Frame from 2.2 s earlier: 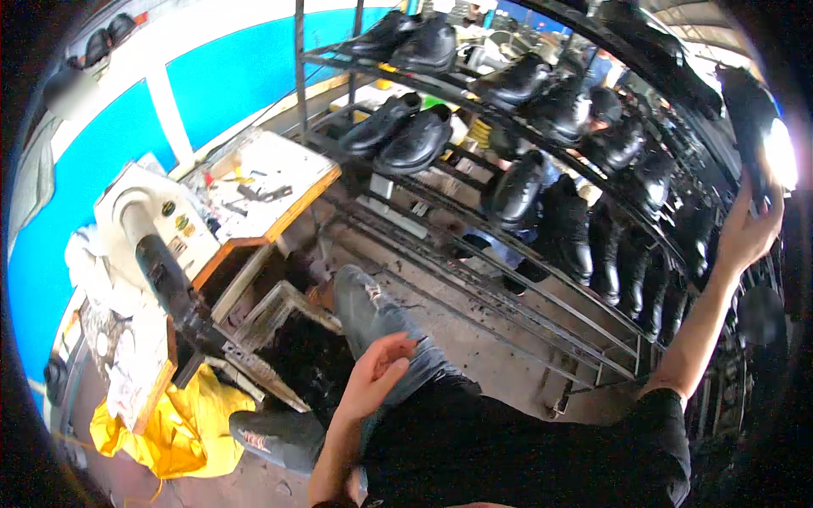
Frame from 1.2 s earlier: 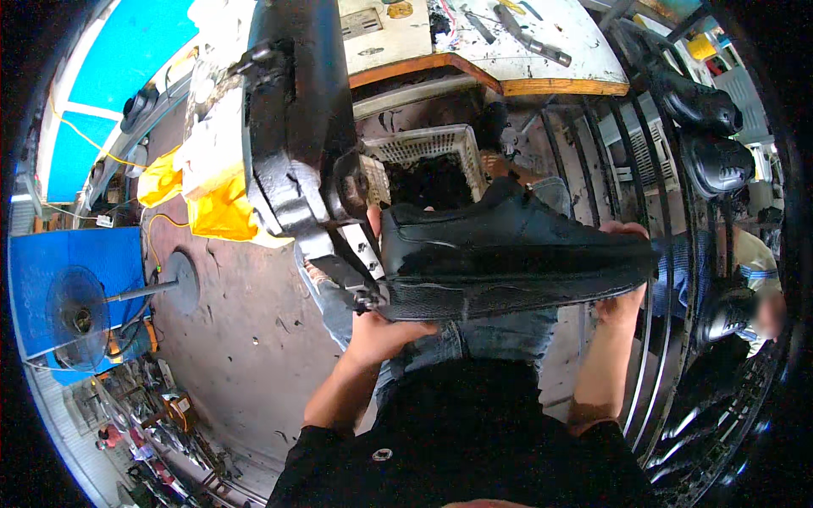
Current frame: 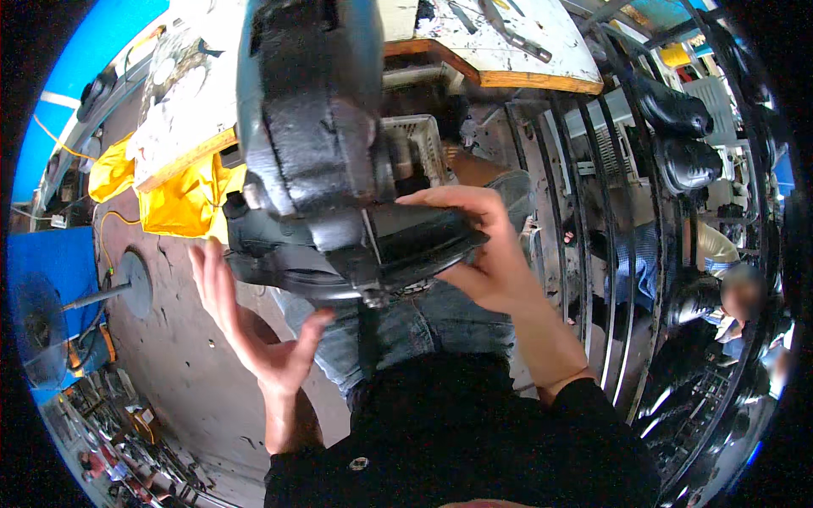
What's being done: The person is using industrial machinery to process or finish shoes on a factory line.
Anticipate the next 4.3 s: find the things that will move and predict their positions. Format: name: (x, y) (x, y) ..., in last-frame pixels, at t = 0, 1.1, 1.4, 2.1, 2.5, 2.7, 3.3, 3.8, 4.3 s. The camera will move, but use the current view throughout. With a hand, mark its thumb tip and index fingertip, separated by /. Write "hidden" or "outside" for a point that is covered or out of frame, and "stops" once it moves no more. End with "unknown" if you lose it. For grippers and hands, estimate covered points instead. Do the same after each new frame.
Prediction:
black leather shoe: (349, 251) (403, 233) (450, 225) (475, 227) (342, 264) (323, 263) (379, 263) (417, 246) (440, 235)
left hand: (326, 306)/(197, 265) (384, 299)/(353, 238) (378, 285)/(358, 230) (332, 278)/(341, 246) (235, 307)/(235, 269) (218, 314)/(196, 278) (380, 306)/(335, 234) (400, 299)/(357, 245) (393, 301)/(346, 240)
right hand: (422, 267)/(427, 198) (429, 276)/(436, 187) (503, 249)/(514, 166) (559, 286)/(606, 143) (444, 311)/(467, 181) (409, 307)/(423, 175) (396, 322)/(383, 206) (469, 277)/(464, 219) (537, 257)/(528, 198)

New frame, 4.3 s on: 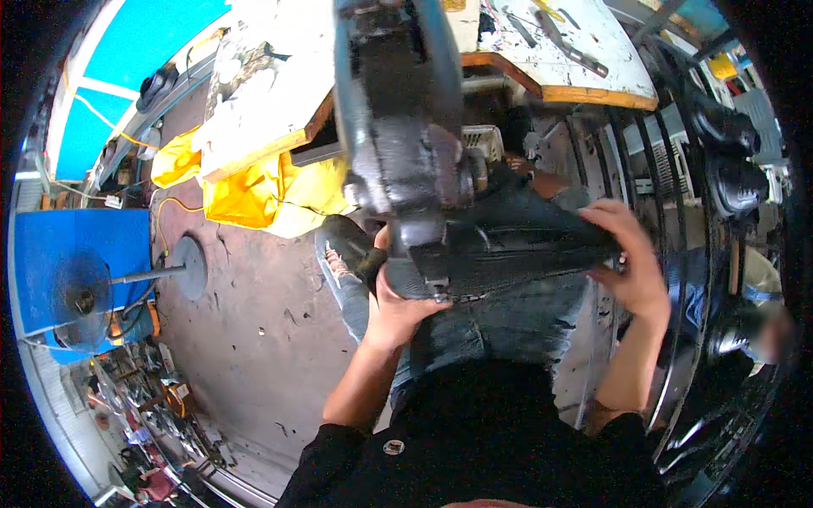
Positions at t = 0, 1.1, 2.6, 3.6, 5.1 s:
black leather shoe: (502, 244) (527, 247) (490, 224) (601, 297) hidden
left hand: (451, 304)/(411, 241) (486, 312)/(461, 222) (397, 246)/(380, 222) (489, 314)/(456, 250) (560, 361)/(582, 340)
right hand: (591, 272)/(586, 213) (603, 271)/(622, 205) (521, 278)/(541, 223) (655, 295)/(691, 239) unknown

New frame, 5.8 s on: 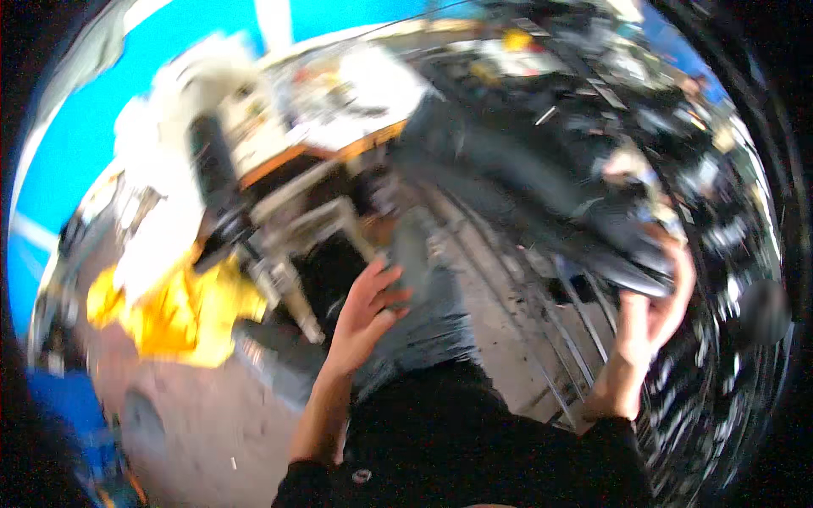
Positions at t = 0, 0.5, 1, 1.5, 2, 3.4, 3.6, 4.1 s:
black leather shoe: (533, 190) (391, 269) (400, 257) (302, 297) (285, 309) (363, 262) (352, 263) (330, 293)
left hand: (394, 314)/(381, 263) (337, 333)/(278, 289) (340, 332)/(316, 314) (251, 356)/(210, 331) (276, 339)/(195, 308) (309, 323)/(278, 292) (291, 323)/(270, 296) (259, 350)/(262, 328)
right hand: (621, 286)/(665, 236) (461, 248)/(455, 216) (468, 191)/(455, 157) (370, 274)/(361, 218) (334, 302)/(325, 245) (410, 257)/(384, 194) (407, 245)/(382, 169) (379, 278)/(351, 196)

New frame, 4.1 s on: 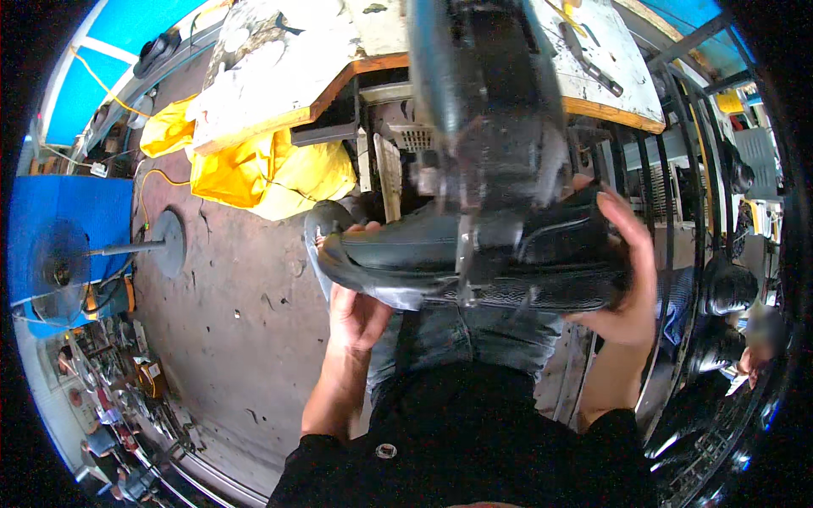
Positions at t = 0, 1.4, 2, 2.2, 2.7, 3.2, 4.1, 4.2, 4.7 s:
black leather shoe: (470, 258) (484, 254) (574, 248) (748, 300) hidden hidden hidden hidden hidden
black leather shoe: hidden hidden hidden hidden hidden hidden hidden (704, 402) (532, 352)
left hand: (348, 280)/(358, 241) (457, 305)/(427, 239) (428, 255)/(408, 215) (440, 260)/(440, 237) (505, 299)/(516, 271) (503, 308)/(514, 277) (596, 366)/(610, 355) (603, 319)/(635, 345) (502, 279)/(526, 275)
right hand: (561, 314)/(600, 203) (521, 300)/(540, 238) (637, 341)/(688, 285) unknown

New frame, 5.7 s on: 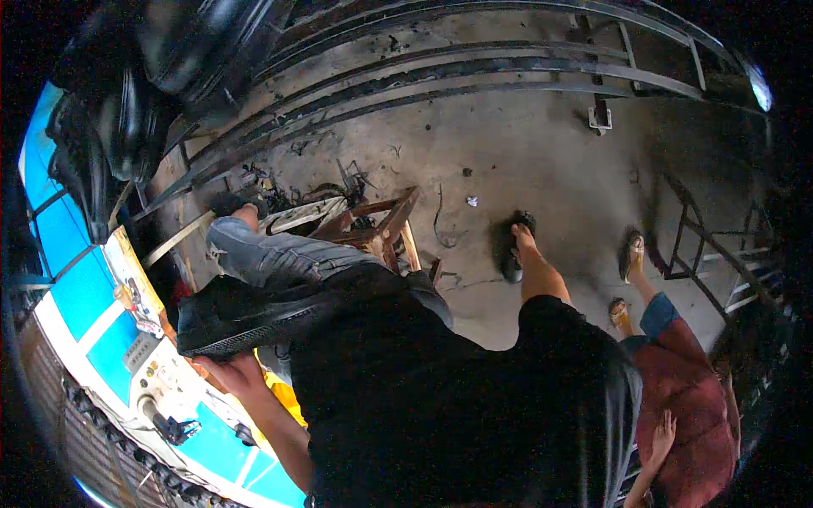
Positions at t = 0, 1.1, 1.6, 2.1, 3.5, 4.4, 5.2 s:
black leather shoe: (260, 317) (270, 332) (239, 344) (206, 339) (215, 366) (196, 358) (223, 380)
black leather shoe: (518, 245) (293, 199) (259, 138) hidden (170, 328) stops
left hand: (188, 356)/(185, 323) (241, 391)/(235, 359) (244, 384)/(248, 367) (226, 380)/(216, 380) (246, 374)/(243, 384) (241, 386)/(243, 380) (254, 408)/(259, 398)
right hand: (509, 228)/(514, 228) (316, 210)/(324, 187) (269, 147)/(260, 132) (195, 293)/(179, 265) (201, 365)/(192, 366) (164, 341)/(147, 326) (209, 373)/(189, 365)

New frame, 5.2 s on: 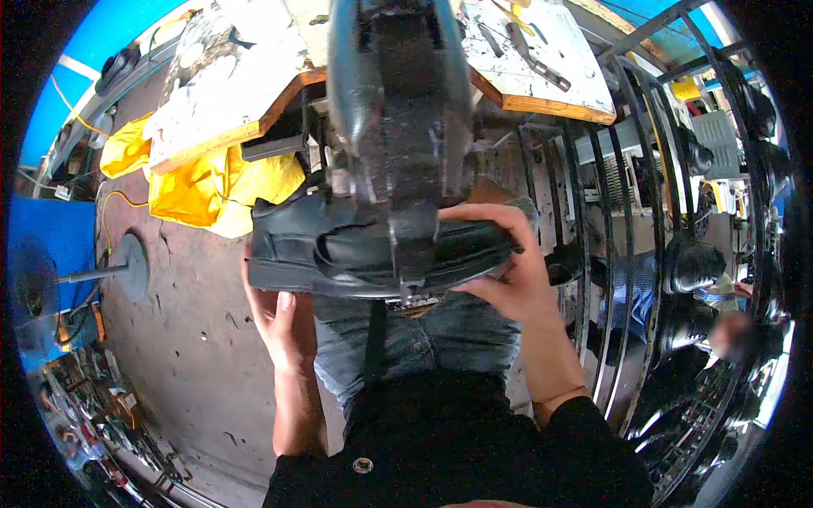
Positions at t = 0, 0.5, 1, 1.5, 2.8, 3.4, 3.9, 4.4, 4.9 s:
black leather shoe: (375, 251) (407, 267) (415, 263) (485, 240) (388, 253) (384, 249) (415, 267) (455, 257) (442, 243)
left hand: (287, 293)/(262, 249) (414, 305)/(403, 234) (408, 312)/(386, 243) (399, 298)/(381, 231) (275, 291)/(274, 261) (355, 310)/(322, 228) (408, 319)/(366, 230) (422, 314)/(394, 266) (420, 293)/(391, 228)
right hand: (450, 285)/(462, 212) (424, 302)/(433, 224) (433, 301)/(441, 219) (540, 269)/(550, 187) (479, 327)/(538, 177) (425, 305)/(423, 198) (429, 306)/(467, 202) (512, 297)/(514, 233) (452, 297)/(460, 191)

